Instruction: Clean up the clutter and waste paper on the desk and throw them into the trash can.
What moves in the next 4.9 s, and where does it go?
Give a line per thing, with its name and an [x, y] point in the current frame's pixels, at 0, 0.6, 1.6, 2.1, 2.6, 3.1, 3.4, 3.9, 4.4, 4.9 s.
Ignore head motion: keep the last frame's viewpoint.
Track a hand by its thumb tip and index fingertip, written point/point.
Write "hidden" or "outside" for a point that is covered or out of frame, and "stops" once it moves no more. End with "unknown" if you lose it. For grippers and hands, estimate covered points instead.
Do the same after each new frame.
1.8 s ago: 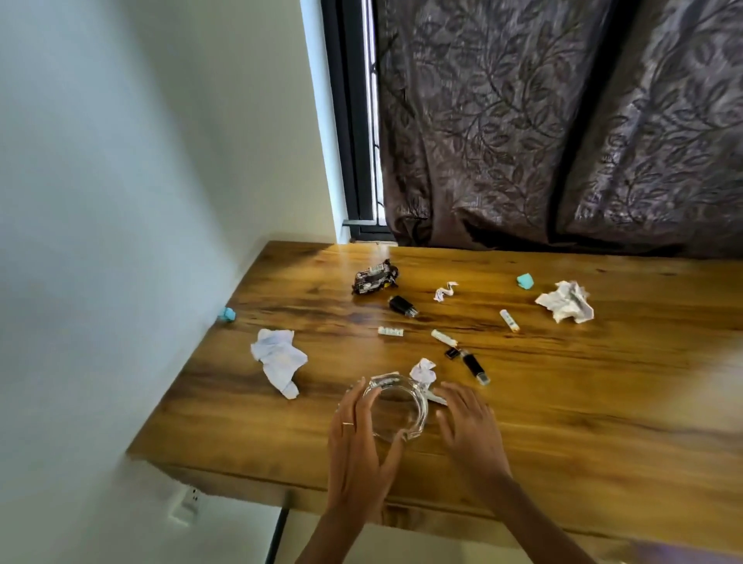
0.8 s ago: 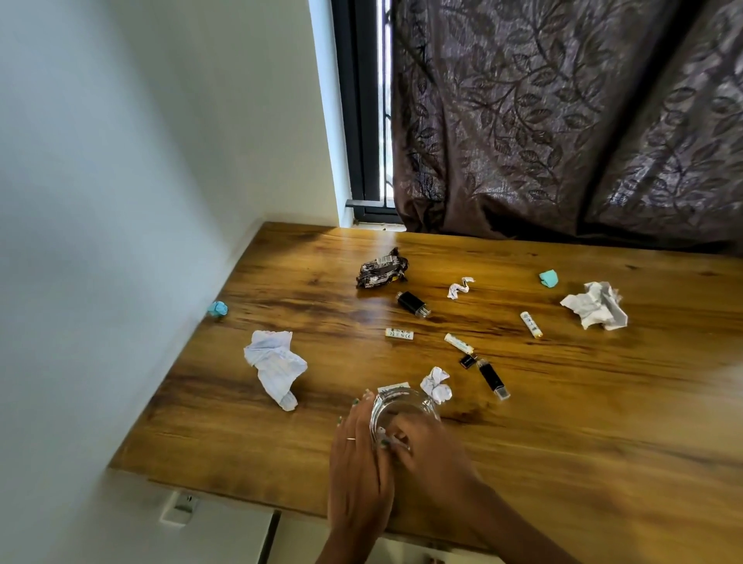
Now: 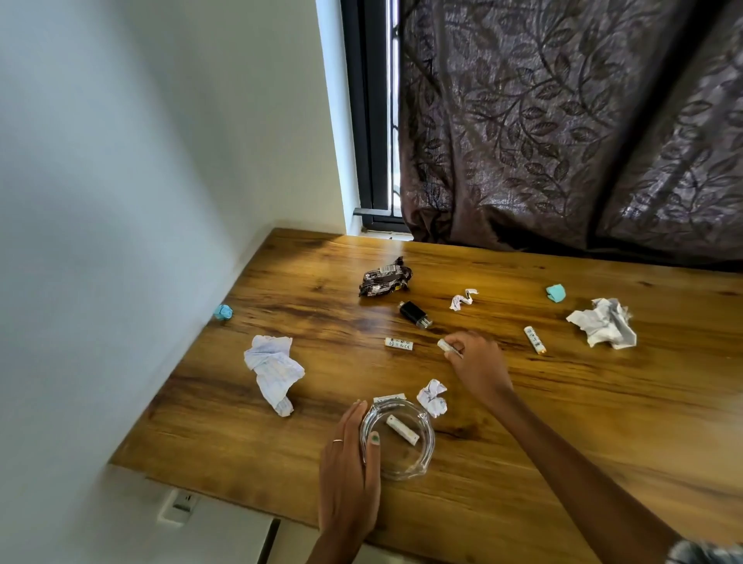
white battery: [449, 348] [388, 443] [389, 456] stops
white battery: [535, 340] [535, 340] [476, 344] [395, 421] [396, 434] hidden hidden hidden hidden hidden
white battery: [398, 343] [398, 343] [398, 343] [403, 343] [388, 372] [403, 430] hidden hidden hidden hidden
white battery: [389, 399] [389, 399] [389, 399] [389, 399] [389, 399] [389, 399] [389, 399] [383, 405] [389, 394] [429, 447]
left hand: [373, 436]/[367, 401] [376, 435]/[371, 401] [389, 372]/[392, 352] [398, 342]/[407, 328] [386, 371]/[390, 364] [394, 429]/[410, 419] [386, 442]/[395, 416] [406, 454]/[402, 411] [420, 461]/[386, 397] [425, 463]/[384, 392]
right hand: [445, 347]/[444, 334] [389, 436]/[380, 408] [481, 355]/[467, 339] [393, 452]/[382, 451] [413, 431]/[397, 423] [431, 412]/[419, 414] [395, 385]/[385, 387] [388, 395]/[387, 391] [392, 389]/[390, 385] [413, 447]/[403, 435]

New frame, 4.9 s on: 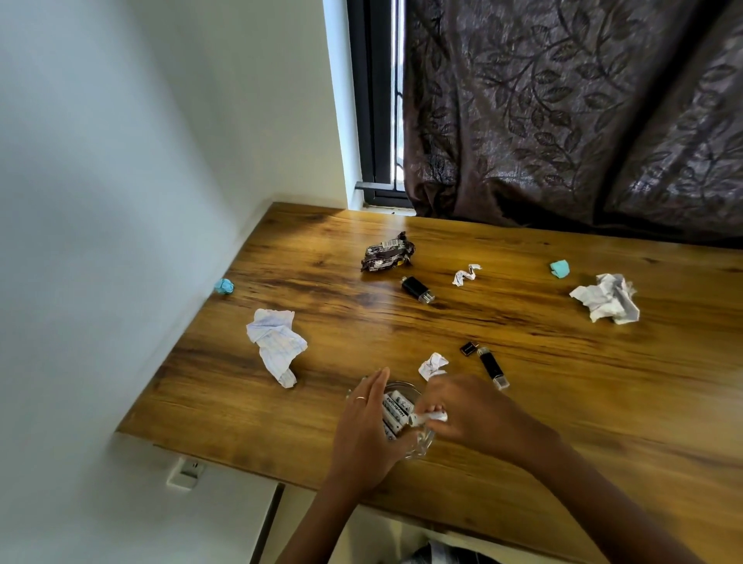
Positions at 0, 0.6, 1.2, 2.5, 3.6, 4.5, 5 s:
clear glass bowl: [403, 420] [403, 420] [403, 420] [403, 420] [403, 420] [392, 416] [409, 518]
white battery: [431, 416] [405, 439] [412, 433] [412, 433] [412, 433] hidden hidden
wooden desk drawer: hidden hidden hidden [374, 516] [349, 561] stops
left hand: [426, 432]/[387, 364] [384, 398]/[385, 367] [364, 420]/[356, 383] [365, 521]/[348, 465] outside outside outside
right hand: [415, 416]/[405, 405] [410, 423]/[395, 418] [409, 481]/[393, 477] outside outside [363, 450]/[406, 378] [377, 562]/[421, 454]

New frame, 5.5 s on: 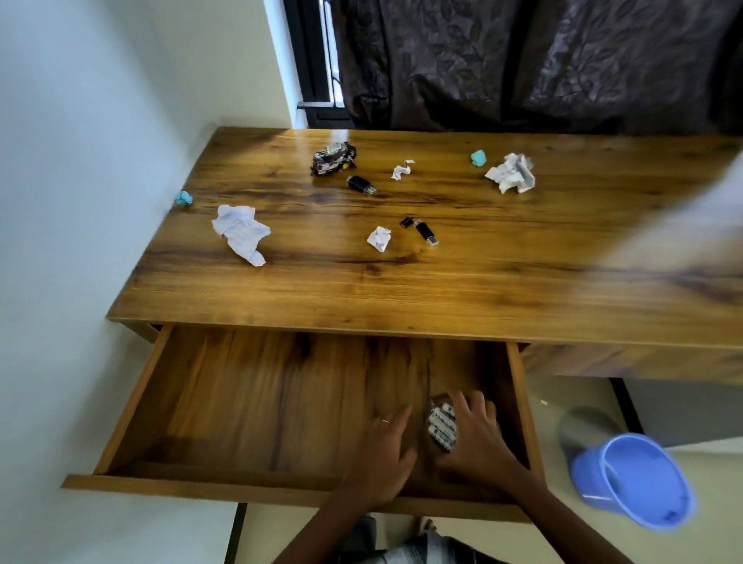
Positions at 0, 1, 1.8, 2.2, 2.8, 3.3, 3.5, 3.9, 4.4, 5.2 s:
clear glass bowl: [448, 426] [459, 439] [477, 446] stops
slim black USB drive: [426, 233] [426, 233] [426, 233] [429, 220] [416, 209] [424, 207] [432, 227] [441, 284] [397, 406] [392, 419]
wide black USB drive: [361, 185] [361, 185] [361, 185] [361, 185] [368, 190] [351, 213] [349, 240] [358, 305] [359, 399] [354, 431]
small black USB cap: [406, 222] [406, 222] [406, 222] [406, 222] hidden hidden hidden [445, 303] [422, 358] [384, 450]
left hand: [415, 442]/[410, 395] [436, 465]/[441, 423] [357, 274]/[346, 251] [357, 249]/[348, 233] [364, 194]/[373, 166] [355, 210]/[350, 202] [352, 236]/[346, 223] [367, 312]/[357, 293] [370, 391]/[363, 383] [353, 424]/[345, 410]
right hand: [423, 455]/[446, 384] [447, 447]/[458, 400] [426, 250]/[426, 234] [431, 225]/[431, 209] [405, 220]/[406, 209] [416, 223]/[417, 217] [424, 241]/[424, 234] [429, 299]/[428, 290] [380, 409]/[377, 395] [399, 421]/[389, 409]

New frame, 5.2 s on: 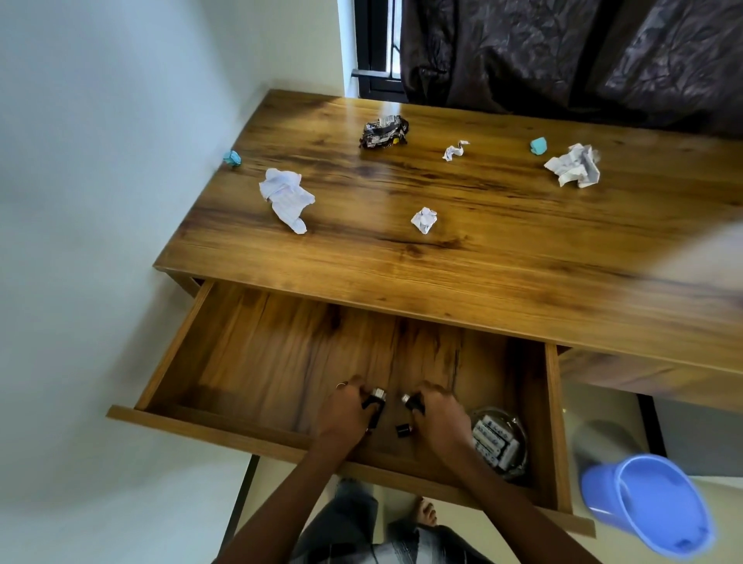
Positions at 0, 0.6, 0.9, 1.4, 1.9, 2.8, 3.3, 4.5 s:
wooden desk drawer: [360, 395] [360, 395] [360, 395] [360, 395] [360, 395] [360, 395] [358, 399] [360, 336]
slim black USB drive: [414, 402] [397, 399] [386, 429] [386, 430] [390, 430] [390, 431] [394, 428] hidden
wide black USB drive: [375, 408] [374, 411] [371, 423] [372, 425] [377, 426] [377, 426] [383, 426] hidden
left hand: [375, 401]/[369, 387] [374, 410]/[375, 380] [370, 419]/[372, 392] [372, 424]/[373, 393] [376, 425]/[378, 394] [378, 421]/[376, 387] [383, 430]/[385, 407] [415, 323]/[419, 295]
right hand: [421, 406]/[413, 392] [401, 382]/[393, 374] [386, 408]/[386, 404] [411, 415]/[407, 402] [404, 422]/[393, 406] [404, 419]/[399, 411] [389, 502]/[397, 455] [443, 342]/[449, 300]

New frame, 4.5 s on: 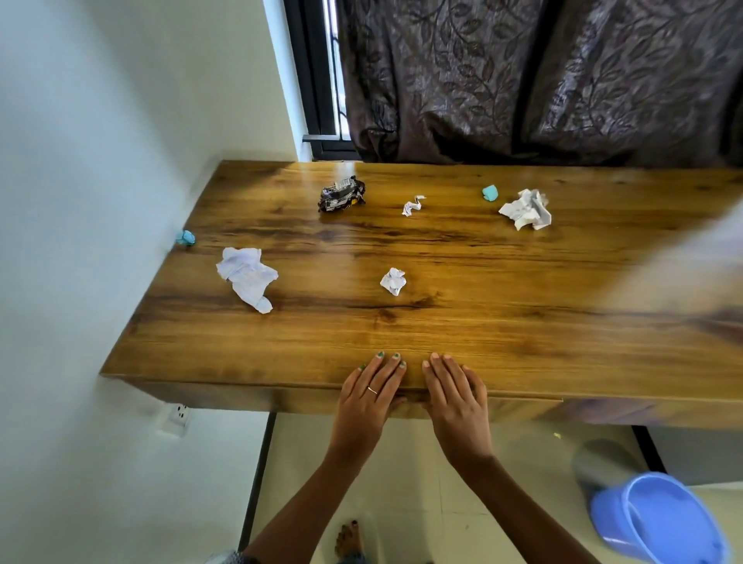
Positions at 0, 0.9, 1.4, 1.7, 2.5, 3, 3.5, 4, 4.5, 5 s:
crumpled white tissue: [527, 209] [527, 209] [523, 206] [493, 217] [359, 184] [335, 190] [318, 220] hidden hidden hidden
large crumpled white paper: [247, 277] [247, 277] [247, 277] [247, 277] [255, 266] [267, 253] [282, 246] [334, 249] [599, 316] outside
crumpled dark wrapper: [341, 194] [341, 194] [341, 194] [341, 194] [341, 194] [331, 202] [318, 227] [356, 237] [616, 321] outside
left hand: [399, 396]/[400, 364] [447, 330]/[447, 309] [477, 283]/[475, 264] [446, 279]/[446, 257] [274, 272]/[262, 253] [284, 261]/[280, 241] [288, 252]/[287, 230] [332, 236]/[330, 223] [605, 296]/[594, 279] outside
right hand: [432, 408]/[431, 364] [447, 344]/[457, 300] [505, 215]/[538, 180] [494, 219]/[494, 201] [357, 186]/[348, 169] [314, 214]/[320, 202] [321, 232]/[305, 218] [337, 233]/[339, 213] [597, 318]/[622, 285] outside

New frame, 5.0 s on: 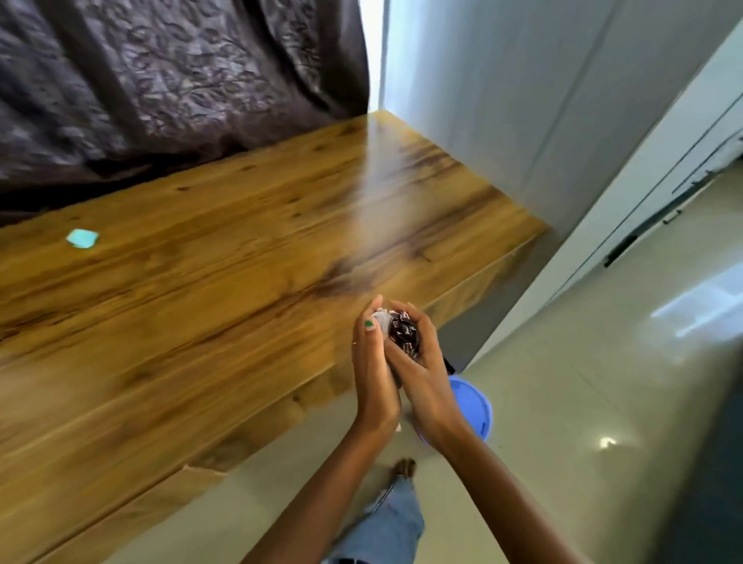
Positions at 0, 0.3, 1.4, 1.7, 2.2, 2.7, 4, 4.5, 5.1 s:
crumpled white tissue: hidden hidden [481, 391] [464, 388] [474, 391] hidden hidden hidden hidden
large crumpled white paper: [382, 322] [473, 304] [478, 399] [462, 400] [463, 407] [463, 407] hidden hidden hidden
crumpled dark wrapper: [403, 333] [490, 315] [491, 405] [478, 397] [461, 392] [461, 392] hidden hidden hidden
left hand: [380, 316]/[384, 297] [478, 297]/[464, 295] [485, 395]/[480, 405] [478, 401]/[465, 401] [483, 404]/[466, 400] [498, 378]/[479, 367] [238, 429]/[195, 381] [58, 452]/[8, 405] outside
right hand: [375, 338]/[386, 306] [468, 312]/[471, 295] [479, 390]/[482, 387] [472, 389]/[481, 389] [492, 399]/[484, 391] [510, 377]/[498, 373] [258, 435]/[211, 408] [85, 482]/[7, 459] outside

